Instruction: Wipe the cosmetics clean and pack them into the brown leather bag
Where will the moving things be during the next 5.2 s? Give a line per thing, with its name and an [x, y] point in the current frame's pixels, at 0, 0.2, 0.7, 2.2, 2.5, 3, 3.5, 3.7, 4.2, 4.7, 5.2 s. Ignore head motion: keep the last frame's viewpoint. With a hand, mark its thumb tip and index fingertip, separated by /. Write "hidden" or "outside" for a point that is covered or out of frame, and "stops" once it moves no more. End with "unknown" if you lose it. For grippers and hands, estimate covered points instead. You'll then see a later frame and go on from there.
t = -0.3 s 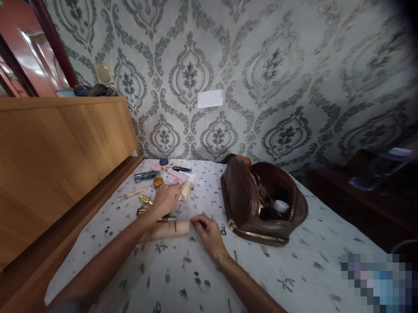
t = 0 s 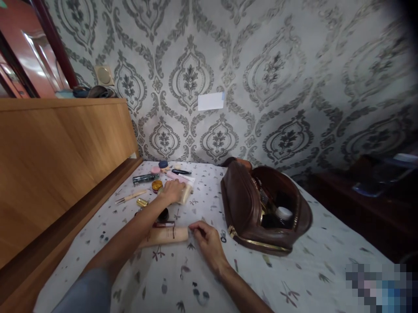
pink and white cream tube: [177, 190] [179, 195] [188, 213] [200, 244] [189, 255] [199, 240] [189, 247] [185, 244] [191, 220] [187, 229] [185, 228]
white wipe: hidden hidden [181, 201] [170, 245] [181, 228] [184, 257] [169, 267] [167, 252] [169, 224] [168, 223] [183, 243]
large beige tube: [166, 235] [166, 235] [166, 235] [171, 226] [163, 231] [151, 238] stops
left hand: [180, 189]/[184, 186] [179, 188]/[183, 186] [190, 202]/[187, 200] [171, 246]/[173, 247] [180, 223]/[186, 216] [191, 256]/[199, 240] [185, 242]/[185, 242] [179, 230]/[177, 234] [168, 218]/[170, 215] [181, 221]/[175, 217] [186, 227]/[181, 222]
right hand: [196, 230]/[188, 230] [196, 230]/[188, 230] [191, 227]/[193, 210] [209, 232]/[208, 228] [196, 240]/[195, 233] [209, 232]/[210, 229] [202, 241]/[201, 227] [199, 246]/[198, 229] [200, 242]/[207, 233] [194, 250]/[196, 241] [193, 250]/[194, 243]

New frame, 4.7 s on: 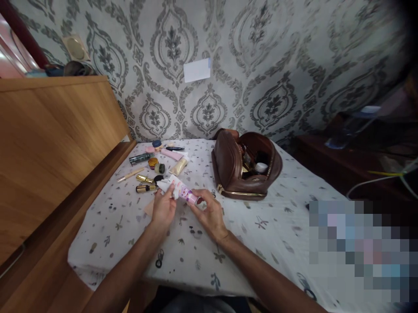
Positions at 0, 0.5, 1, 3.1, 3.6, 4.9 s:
pink and white cream tube: [184, 191] [181, 190] [183, 194] [194, 192] [284, 153] [256, 164]
white wipe: [166, 186] [180, 199] [171, 187] [174, 195] [235, 198] [253, 200]
left hand: [177, 183]/[171, 182] [181, 187]/[177, 184] [170, 179]/[174, 179] [180, 191]/[178, 187] [233, 204]/[236, 185] [239, 203]/[253, 184]
right hand: [189, 202]/[190, 196] [188, 202]/[189, 197] [185, 200]/[188, 200] [200, 189]/[199, 194] [295, 151]/[290, 162] [260, 162]/[259, 170]

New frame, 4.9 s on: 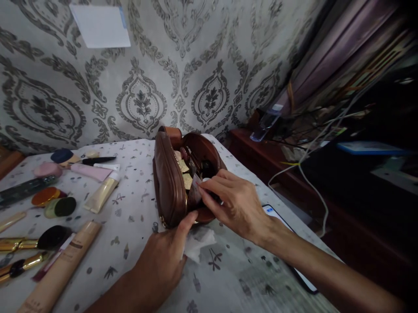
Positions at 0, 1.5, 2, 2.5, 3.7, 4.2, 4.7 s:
white wipe: [199, 243] hidden hidden hidden [168, 302] [172, 288] [175, 277]
brown leather bag: [186, 178] [190, 176] [189, 177] [187, 176] [201, 187] [196, 179] [194, 177]
right hand: [201, 187]/[201, 195] [184, 190]/[195, 196] [181, 192]/[191, 196] unknown

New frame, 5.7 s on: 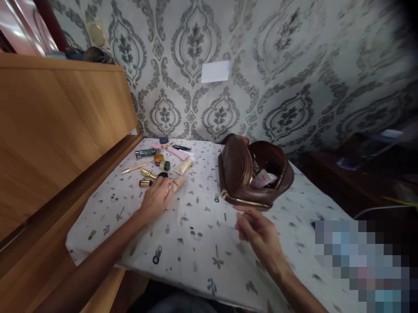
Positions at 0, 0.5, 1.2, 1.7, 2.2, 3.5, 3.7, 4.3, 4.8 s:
white wipe: hidden hidden hidden hidden [184, 182] [185, 197] [178, 203] [192, 210] [198, 206]
gold lipstick: [148, 174] [148, 174] [151, 175] [152, 174] [195, 193] [195, 202] [191, 203] [195, 196] [203, 190]
left hand: [172, 189]/[173, 188] [164, 199]/[167, 189] [150, 176]/[152, 173] [154, 173]/[155, 173] [191, 192]/[192, 191] [188, 183]/[189, 199] [187, 185]/[187, 196] [193, 190]/[198, 191] [206, 215]/[206, 195]
right hand: [237, 213]/[234, 210] [180, 196]/[176, 194] [174, 207]/[167, 204] [214, 196]/[207, 194] [208, 192]/[201, 194] [201, 204]/[198, 203] [198, 209]/[194, 203] [196, 207]/[199, 209] [204, 201]/[202, 205]

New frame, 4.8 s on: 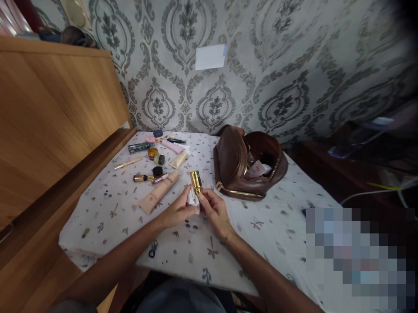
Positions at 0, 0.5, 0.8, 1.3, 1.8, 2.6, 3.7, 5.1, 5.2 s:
white wipe: [193, 199] [182, 187] [186, 196] [189, 200] [180, 197] [175, 192] [185, 197] [261, 199] [263, 198]
gold lipstick: [197, 183] [192, 185] [191, 184] [196, 195] [193, 195] [191, 197] [194, 190] [279, 165] [272, 166]
left hand: [200, 208]/[201, 188] [187, 186]/[187, 175] [195, 194]/[200, 192] [197, 204]/[189, 203] [187, 186]/[186, 197] [180, 179]/[177, 194] [192, 193]/[190, 195] [244, 197]/[263, 183] [244, 196]/[265, 182]
right hand: [198, 194]/[196, 198] [193, 198]/[195, 201] [190, 201]/[189, 205] [199, 194]/[197, 191] [200, 194]/[196, 187] [195, 202]/[197, 195] [193, 205]/[197, 201] [285, 164]/[280, 165] [276, 166]/[270, 168]

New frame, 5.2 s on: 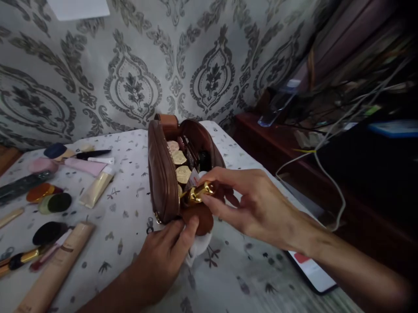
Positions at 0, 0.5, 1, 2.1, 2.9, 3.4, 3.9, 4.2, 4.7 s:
white wipe: [199, 246] hidden hidden hidden outside outside outside outside outside
gold lipstick: [199, 193] [185, 196] [184, 196] hidden hidden hidden hidden hidden hidden
gold tube with black band: [16, 262] [16, 262] [16, 262] [26, 255] [76, 282] [62, 307] [65, 292] [68, 292] [68, 301]
left hand: [177, 243]/[197, 215] [177, 238]/[199, 214] [166, 249]/[194, 220] outside/[16, 251] outside/[51, 307] outside unknown
right hand: [202, 195]/[197, 195] [192, 205]/[195, 209] [193, 202]/[189, 197] outside outside/[58, 297] outside outside/[58, 301] outside outside

